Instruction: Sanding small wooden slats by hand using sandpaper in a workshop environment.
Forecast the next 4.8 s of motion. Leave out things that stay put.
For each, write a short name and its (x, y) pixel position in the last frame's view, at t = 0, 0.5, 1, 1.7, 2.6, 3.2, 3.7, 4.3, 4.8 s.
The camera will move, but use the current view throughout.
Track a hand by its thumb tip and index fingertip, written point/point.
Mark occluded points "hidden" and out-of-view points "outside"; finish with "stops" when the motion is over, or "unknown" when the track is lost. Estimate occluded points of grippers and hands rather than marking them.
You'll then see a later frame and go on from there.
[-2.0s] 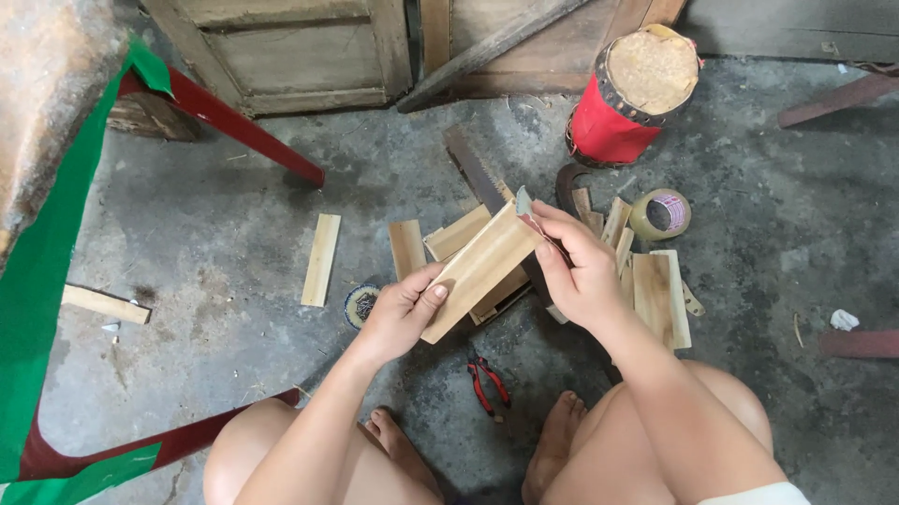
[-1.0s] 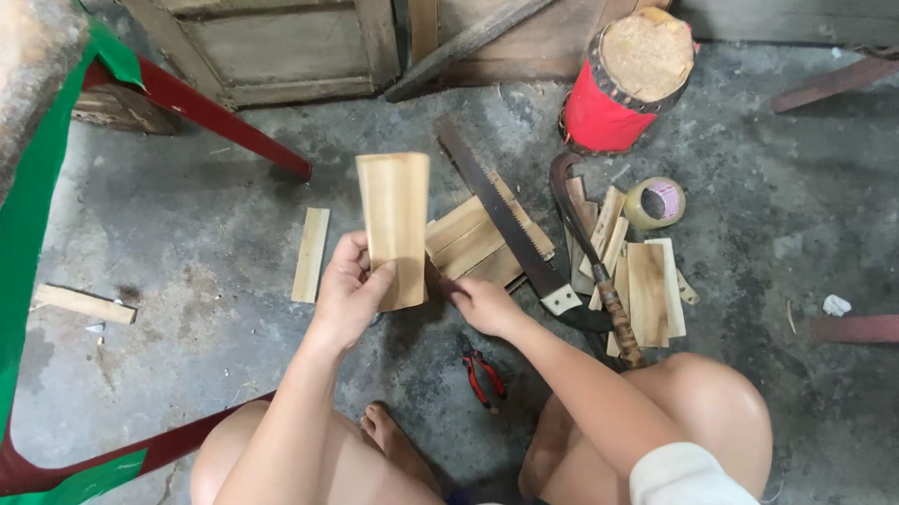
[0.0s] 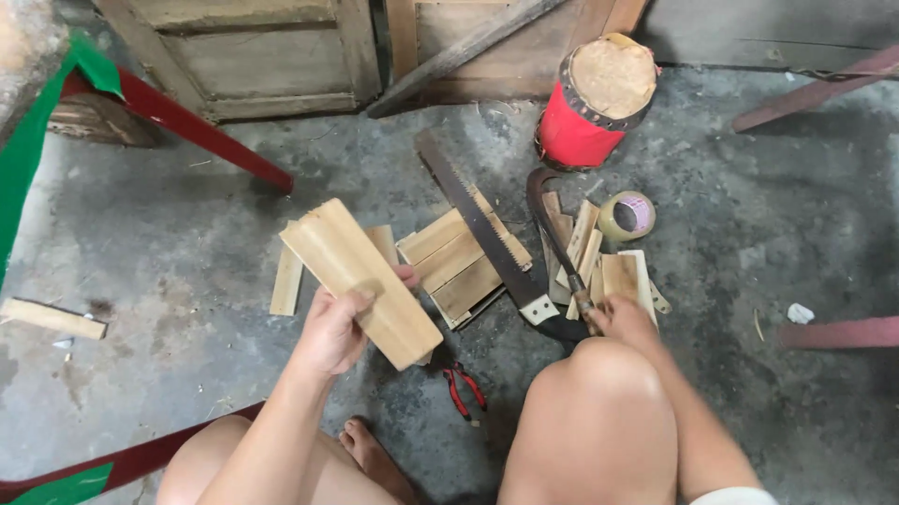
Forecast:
wide pale wooden slat: (360, 283) (407, 290) (414, 244) (414, 245) (415, 242) (415, 237) (417, 231) (415, 234) (414, 241)
curved sickle knife with wooden handle: (566, 264) (562, 253) (549, 283) (478, 262) (477, 266) (477, 268) (479, 262) (477, 263) (474, 268)
left hand: (379, 295)/(388, 262) (421, 308)/(424, 268) (406, 264)/(413, 247) (406, 261)/(407, 259) (405, 264)/(406, 258) (400, 256)/(402, 252) (388, 254)/(402, 245) (386, 257)/(405, 240) (396, 256)/(403, 249)
right hand: (590, 312)/(599, 308) (582, 317)/(599, 302) (559, 322)/(564, 311) (504, 316)/(514, 317) (504, 319)/(516, 318) (502, 317)/(516, 313) (503, 315)/(514, 323) (501, 319)/(513, 310) (498, 323)/(514, 320)

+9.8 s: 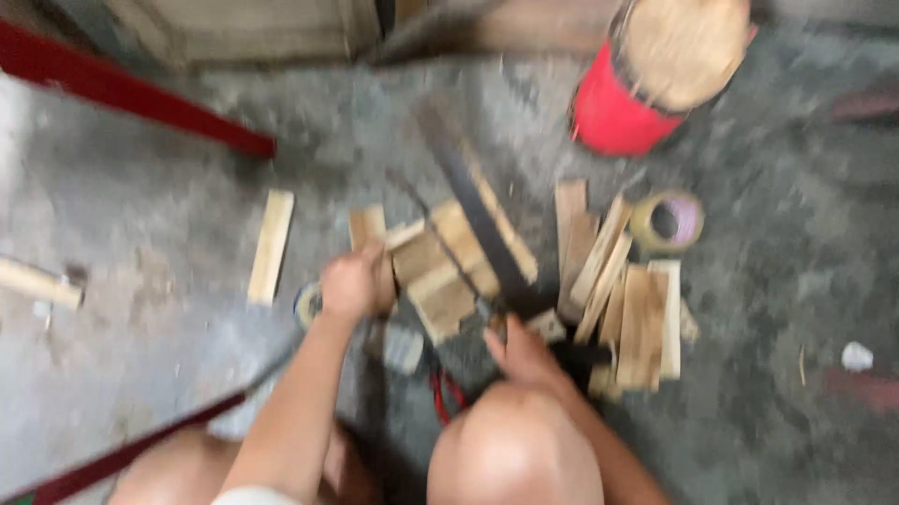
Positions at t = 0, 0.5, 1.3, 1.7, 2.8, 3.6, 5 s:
wide pale wooden slat: (399, 237) (404, 231) (393, 228) (390, 257) (234, 303) (280, 257) (367, 328)
piece of sandpaper: (398, 346) (398, 346) (398, 346) (398, 346) (398, 346) (383, 374) (408, 268)
curved sickle knife with wooden handle: (465, 279) (467, 264) (474, 271) (465, 274) (546, 272) (571, 313) (571, 313)
left hand: (384, 258)/(381, 251) (381, 252)/(385, 244) (371, 248)/(377, 239) (373, 278)/(378, 268) (205, 299)/(219, 276) (253, 259)/(264, 236) (345, 311)/(367, 272)
right hand: (483, 335)/(504, 331) (487, 333)/(508, 325) (499, 339)/(518, 352) (507, 354)/(521, 346) (539, 315)/(542, 294) (378, 391)/(366, 360) (384, 325)/(370, 300)

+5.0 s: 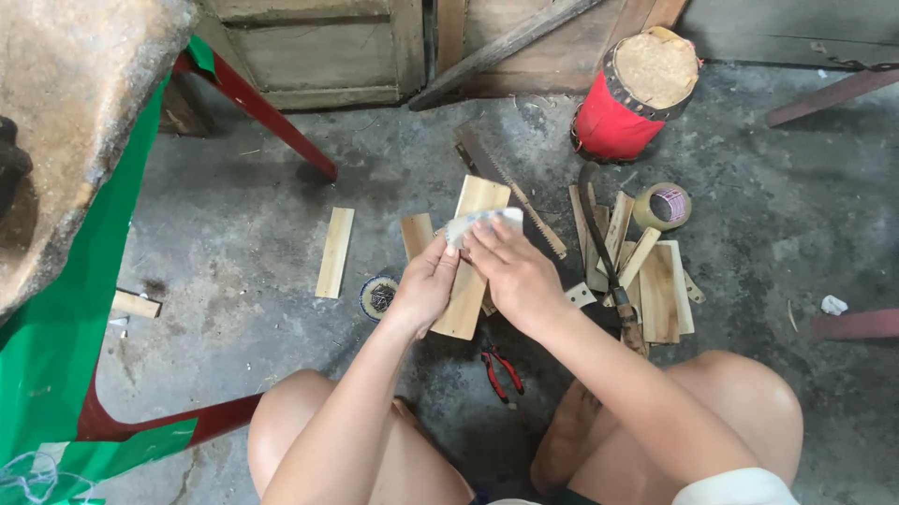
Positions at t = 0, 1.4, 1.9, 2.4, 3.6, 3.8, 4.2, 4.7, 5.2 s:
wide pale wooden slat: (469, 258) (480, 261) (511, 287) (498, 279) (479, 259) (505, 284) (503, 284) (501, 287) (484, 262)
piece of sandpaper: (485, 224) (496, 300) (554, 239) (533, 254) (495, 305) (552, 225) (550, 223) (557, 229) (587, 234)
left hand: (457, 241)/(464, 219) (460, 247)/(462, 244) (499, 266)/(504, 253) (488, 263)/(496, 252) (464, 246)/(474, 235) (496, 267)/(504, 254) (493, 264)/(498, 252) (492, 269)/(499, 252) (467, 247)/(479, 239)
right hand: (478, 259)/(467, 240) (514, 328)/(488, 321) (566, 266)/(552, 241) (539, 289)/(526, 270) (502, 331)/(487, 316) (560, 256)/(542, 240) (557, 253)/(543, 238) (563, 261)/(552, 252) (596, 248)/(590, 264)

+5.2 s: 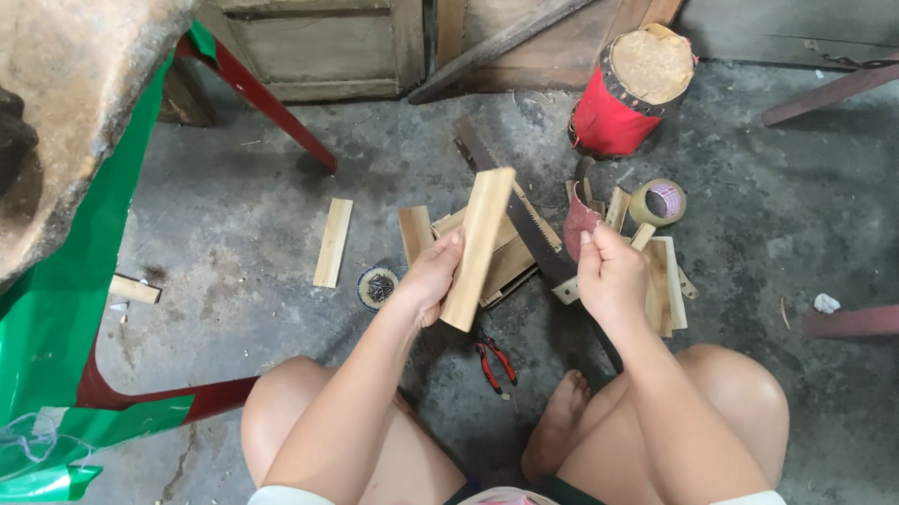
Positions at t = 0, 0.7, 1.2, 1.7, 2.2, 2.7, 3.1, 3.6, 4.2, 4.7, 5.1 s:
wide pale wooden slat: (478, 250) (494, 273) (494, 280) (490, 273) (490, 290) (495, 265) (493, 273) (493, 281) (463, 250) (471, 244) (497, 266)
piece of sandpaper: (580, 224) (484, 290) (530, 228) (478, 295) (538, 225) (481, 305) (483, 296) (557, 213) (588, 262) (577, 229) (536, 228)
left hand: (461, 234)/(474, 227) (487, 268)/(499, 272) (495, 272)/(503, 274) (480, 271)/(487, 275) (497, 276)/(504, 279) (488, 266)/(496, 268) (490, 271)/(498, 272) (488, 267)/(500, 282) (466, 254)/(485, 238) (463, 236)/(472, 230) (491, 250)/(496, 242)
right hand: (588, 238)/(582, 253) (484, 316)/(475, 311) (460, 332)/(483, 345) (461, 327)/(483, 336) (534, 258)/(531, 242) (478, 329)/(464, 318) (467, 331)/(471, 318) (555, 243)/(546, 229) (597, 287)/(594, 299) (588, 248)/(581, 260) (536, 256)/(530, 259)

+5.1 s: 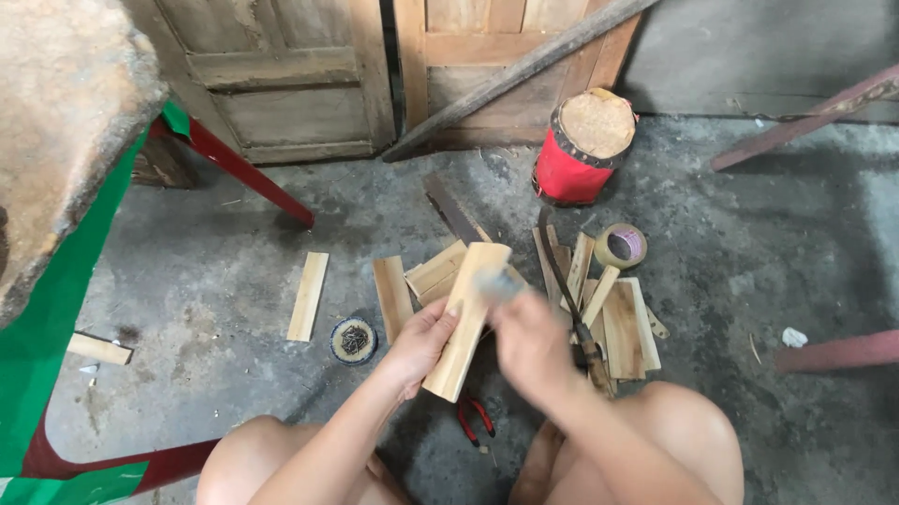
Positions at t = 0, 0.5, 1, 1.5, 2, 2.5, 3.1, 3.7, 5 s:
wide pale wooden slat: (465, 321) (453, 311) (471, 331) (446, 302) (422, 301) (466, 317) (462, 334) (464, 317) (457, 338)
piece of sandpaper: (499, 285) (476, 328) (531, 266) (455, 355) (547, 274) (447, 346) (509, 264) (440, 354) (501, 265)
left hand: (458, 307)/(464, 297) (441, 302)/(455, 308) (461, 321)/(467, 303) (429, 297)/(438, 289) (399, 286)/(452, 293) (452, 303)/(467, 340) (460, 307)/(489, 335) (466, 316)/(470, 344) (460, 308)/(482, 334)
right hand: (499, 313)/(494, 315) (464, 351)/(476, 367) (533, 298)/(526, 296) (450, 385)/(445, 378) (553, 287)/(551, 300) (443, 377)/(454, 387) (518, 293)/(508, 282) (426, 377)/(447, 380) (498, 304)/(496, 297)

